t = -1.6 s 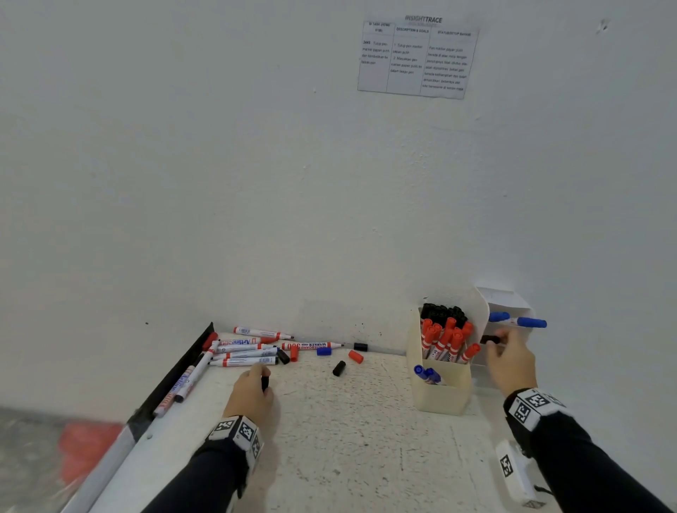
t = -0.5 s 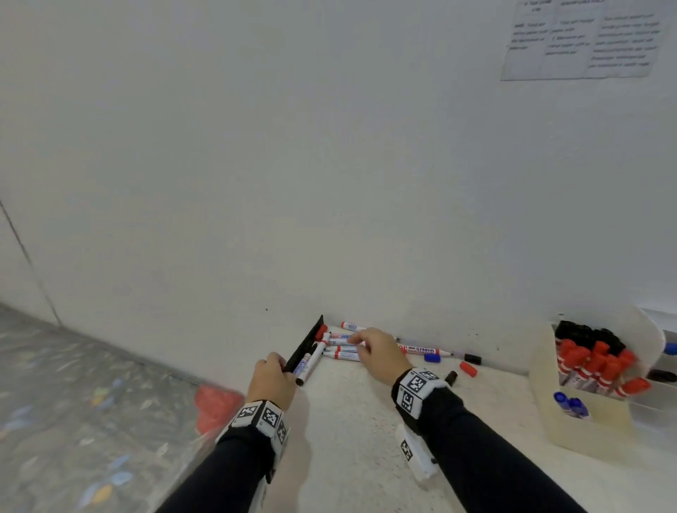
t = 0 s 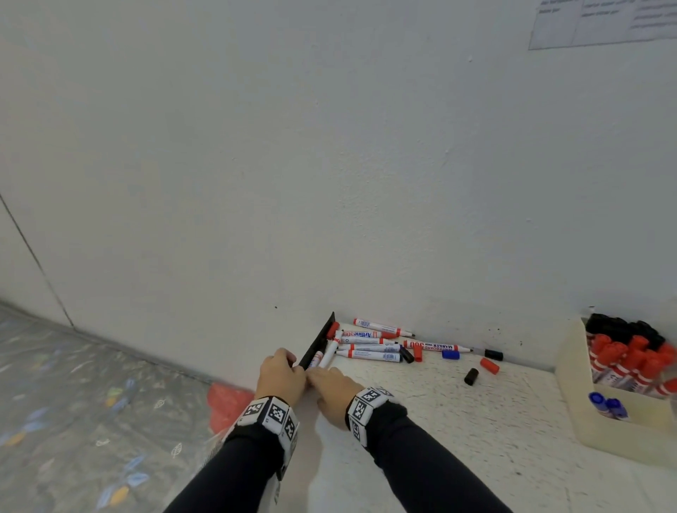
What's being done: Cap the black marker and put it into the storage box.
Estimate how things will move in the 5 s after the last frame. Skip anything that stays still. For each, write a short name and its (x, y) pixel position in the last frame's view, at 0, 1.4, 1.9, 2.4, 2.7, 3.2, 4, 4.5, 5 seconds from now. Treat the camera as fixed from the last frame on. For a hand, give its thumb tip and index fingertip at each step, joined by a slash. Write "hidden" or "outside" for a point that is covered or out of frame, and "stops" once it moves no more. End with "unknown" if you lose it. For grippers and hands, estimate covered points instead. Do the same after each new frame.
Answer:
thick black-tipped marker: hidden (473, 430) (451, 399) (452, 419) (462, 393) (464, 428) (594, 460) (565, 431) (512, 439)
large black marker cap: hidden (419, 403) (393, 398) (422, 404) (406, 389) (433, 423) hidden hidden hidden
white marker with black tip: (327, 358) (544, 481) (527, 417) (527, 417) (527, 417) (560, 459) outside (502, 448) (519, 426)
left hand: (292, 367)/(291, 360) (420, 403)/(416, 390) (386, 395)/(386, 389) (411, 399)/(416, 394) (395, 385)/(396, 380) (420, 397)/(430, 404) (522, 485)/(509, 453) (448, 425)/(440, 422) (477, 399)/(475, 413)
right hand: (322, 392)/(303, 383) (479, 430)/(490, 435) (462, 404)/(464, 406) (466, 417)/(465, 417) (483, 392)/(476, 386) (461, 430)/(461, 432) (596, 458)/(605, 480) (560, 426)/(556, 432) (504, 428)/(497, 434)

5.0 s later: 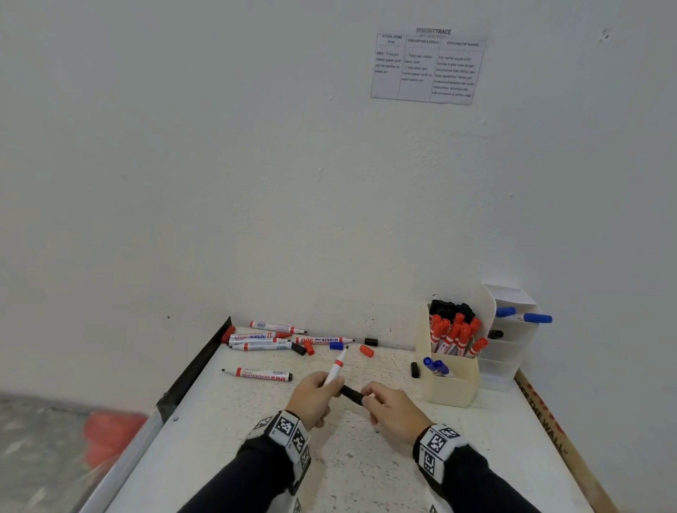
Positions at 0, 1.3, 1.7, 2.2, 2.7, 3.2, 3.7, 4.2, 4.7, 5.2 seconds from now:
thick black-tipped marker: (366, 402) (537, 323) (549, 321) (512, 335) (503, 336) stops
white marker with black tip: (333, 372) (313, 375) (316, 371) (317, 369) (311, 365) (264, 364) (253, 364) (294, 370) (293, 375) (302, 376)
black marker cap: (415, 369) (415, 369) (415, 369) (415, 369) (415, 369) (415, 369) (393, 369) (374, 369) (358, 368) (332, 378)
blue-capped marker: (530, 317) (530, 317) (530, 317) (530, 317) (509, 313) stops
left hand: (342, 374)/(341, 386) (307, 385)/(302, 386) (309, 382)/(305, 384) (307, 383)/(304, 385) (301, 372)/(302, 381) (267, 363)/(270, 376) (265, 367)/(263, 366) (303, 380)/(305, 373) (303, 381)/(305, 377) (311, 383)/(321, 380)
right hand: (362, 394)/(355, 400) (529, 312)/(534, 309) (544, 313)/(549, 310) (520, 330)/(521, 323) (509, 325)/(512, 307) (434, 305)/(429, 297) (383, 376)/(402, 354) (395, 376)/(403, 367) (360, 369)/(350, 363) (331, 378)/(327, 374)

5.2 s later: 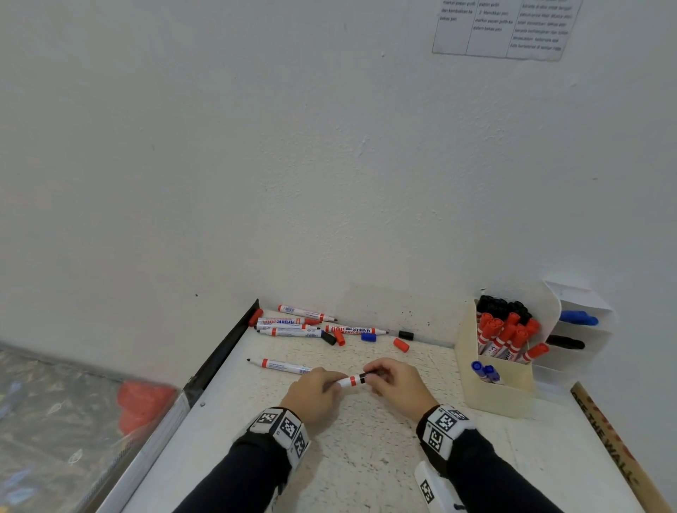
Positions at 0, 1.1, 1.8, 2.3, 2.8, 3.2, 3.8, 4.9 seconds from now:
white marker with black tip: (345, 383) (351, 380) (366, 352) (426, 367) (623, 359) (544, 303) (515, 289) (487, 305)
white marker with black tip: (284, 366) (284, 366) (310, 365) (330, 364) (332, 367) (334, 367) (334, 369) (333, 372)
left hand: (344, 379)/(354, 376) (349, 364)/(353, 381) (322, 392)/(321, 379) (332, 367)/(330, 358) (331, 369)/(329, 363) (333, 371)/(332, 366) stops
right hand: (366, 375)/(362, 371) (365, 354)/(369, 378) (391, 343)/(391, 352) (439, 330)/(436, 333) (668, 342)/(653, 334) (562, 297)/(559, 290) (510, 276)/(520, 273) (484, 296)/(481, 295)

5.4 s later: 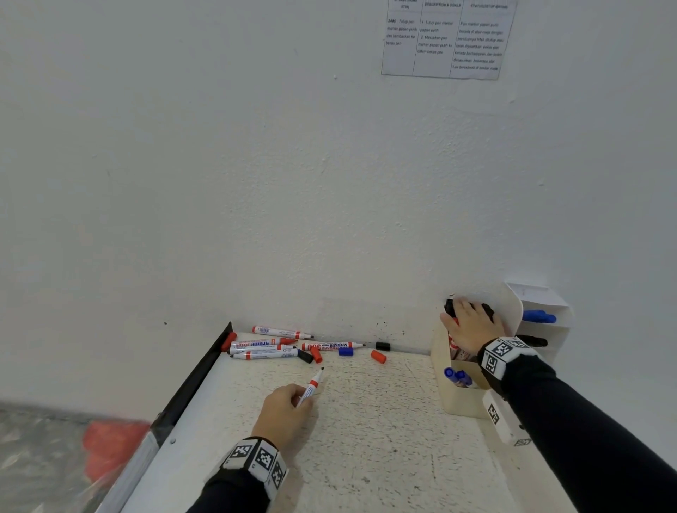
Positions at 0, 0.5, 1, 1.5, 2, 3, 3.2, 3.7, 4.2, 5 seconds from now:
white marker with black tip: (309, 390) (297, 394) (294, 394) (291, 385) (306, 383) (315, 389) (327, 406) (355, 371) (440, 308) (498, 276)
black marker cap: (305, 355) (305, 355) (305, 355) (319, 364) (332, 367) hidden hidden hidden hidden hidden
white marker with blue tip: (264, 354) (264, 354) (264, 354) (264, 354) (264, 354) (239, 414) (239, 414) (269, 422) (291, 386) (295, 382)
red marker cap: (316, 354) (316, 354) (316, 354) (316, 354) (316, 354) (316, 354) (316, 354) (376, 376) (427, 369) (427, 369)
white marker with red tip: (264, 343) (264, 343) (264, 343) (264, 343) (264, 343) (260, 378) (260, 388) (267, 369) stops
white 500 marker with black tip: hidden hidden (258, 351) (258, 351) (258, 351) (246, 395) (248, 402) (262, 376) stops
left hand: (309, 390)/(311, 386) (300, 379)/(297, 374) (295, 376)/(292, 371) (293, 378)/(290, 371) (298, 384)/(302, 373) (284, 375)/(287, 382) (282, 393)/(276, 393) (280, 399)/(263, 386) (292, 390)/(291, 370) (294, 393)/(290, 371)
right hand: (445, 314)/(455, 298) (426, 294)/(424, 284) (343, 361)/(333, 354) (320, 361)/(317, 363) (334, 367)/(322, 364) (320, 358)/(338, 376) (346, 368)/(357, 387) (375, 346)/(377, 360) (453, 284)/(450, 280) (519, 265)/(513, 254)

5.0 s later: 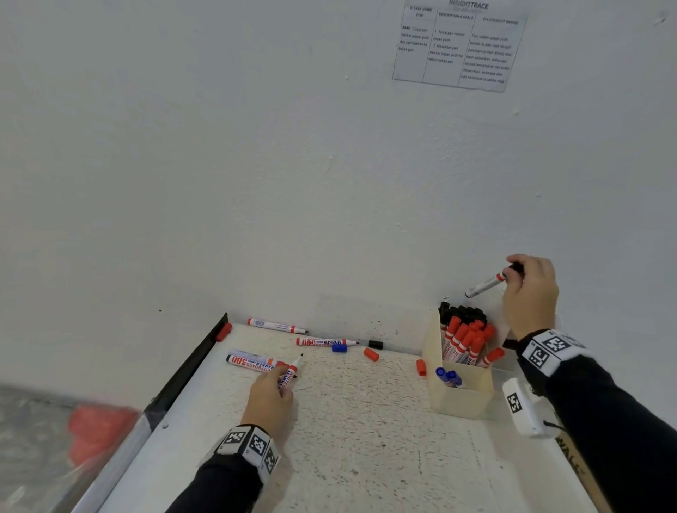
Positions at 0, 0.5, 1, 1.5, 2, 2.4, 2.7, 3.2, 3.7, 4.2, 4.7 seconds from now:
white marker with black tip: (493, 281) (469, 287) (467, 282) (478, 284) (477, 294) (468, 310) (457, 320) hidden hidden hidden hidden
white marker with blue tip: (289, 374) (291, 379) (291, 380) (293, 381) (293, 380) (293, 381) (296, 377) (291, 373) (290, 371) (290, 372) (292, 389)
red marker cap: (371, 354) (371, 354) (371, 354) (371, 354) (371, 354) (371, 354) (371, 354) (371, 354) (371, 362) (371, 369) (348, 378)
left hand: (287, 385)/(284, 363) (291, 387)/(290, 371) (291, 387)/(290, 370) (290, 389)/(290, 371) (292, 389)/(291, 372) (292, 389)/(292, 374) (293, 388)/(293, 374) (291, 375)/(286, 366) (291, 376)/(289, 362) (288, 374)/(290, 367) (298, 375)/(289, 365)
right hand: (513, 271)/(508, 261) (482, 269)/(480, 264) (472, 268)/(474, 251) (487, 270)/(488, 254) (484, 276)/(488, 263) (470, 301)/(470, 285) (458, 310)/(457, 318) (439, 314)/(439, 313) (356, 358)/(355, 336) (371, 366)/(373, 366) (348, 383)/(334, 381)

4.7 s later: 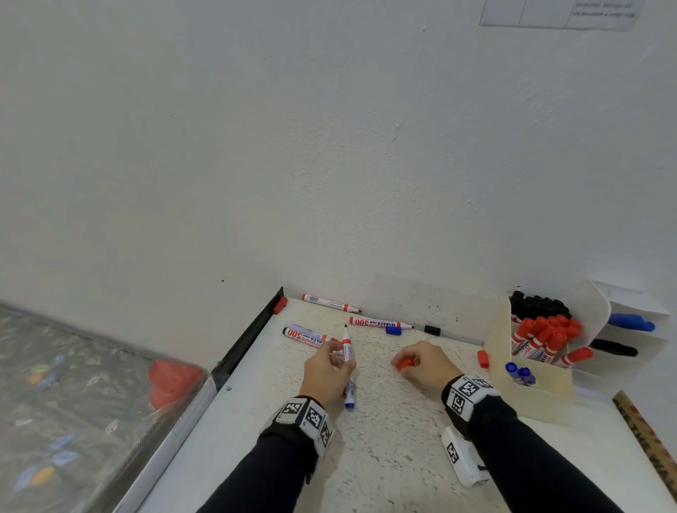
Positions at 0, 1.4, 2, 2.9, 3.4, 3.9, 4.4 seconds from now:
white marker with blue tip: (348, 368) (344, 353) (372, 374) (377, 372) (376, 368) (371, 363) (398, 360)
blue marker cap: (394, 330) (437, 357) (413, 365) (402, 367) (394, 362) hidden hidden
red marker cap: (404, 363) hidden (486, 391) stops
left hand: (353, 355)/(344, 343) (344, 356)/(344, 346) (370, 378)/(375, 366) (369, 371)/(377, 371) (371, 364)/(370, 368) (375, 358)/(356, 388) (357, 366)/(358, 363)
right hand: (403, 368)/(389, 364) (433, 360)/(427, 357) (409, 367)/(411, 360) (400, 371)/(392, 358) (390, 342)/(396, 369) (369, 338)/(380, 361) (416, 321)/(419, 341)

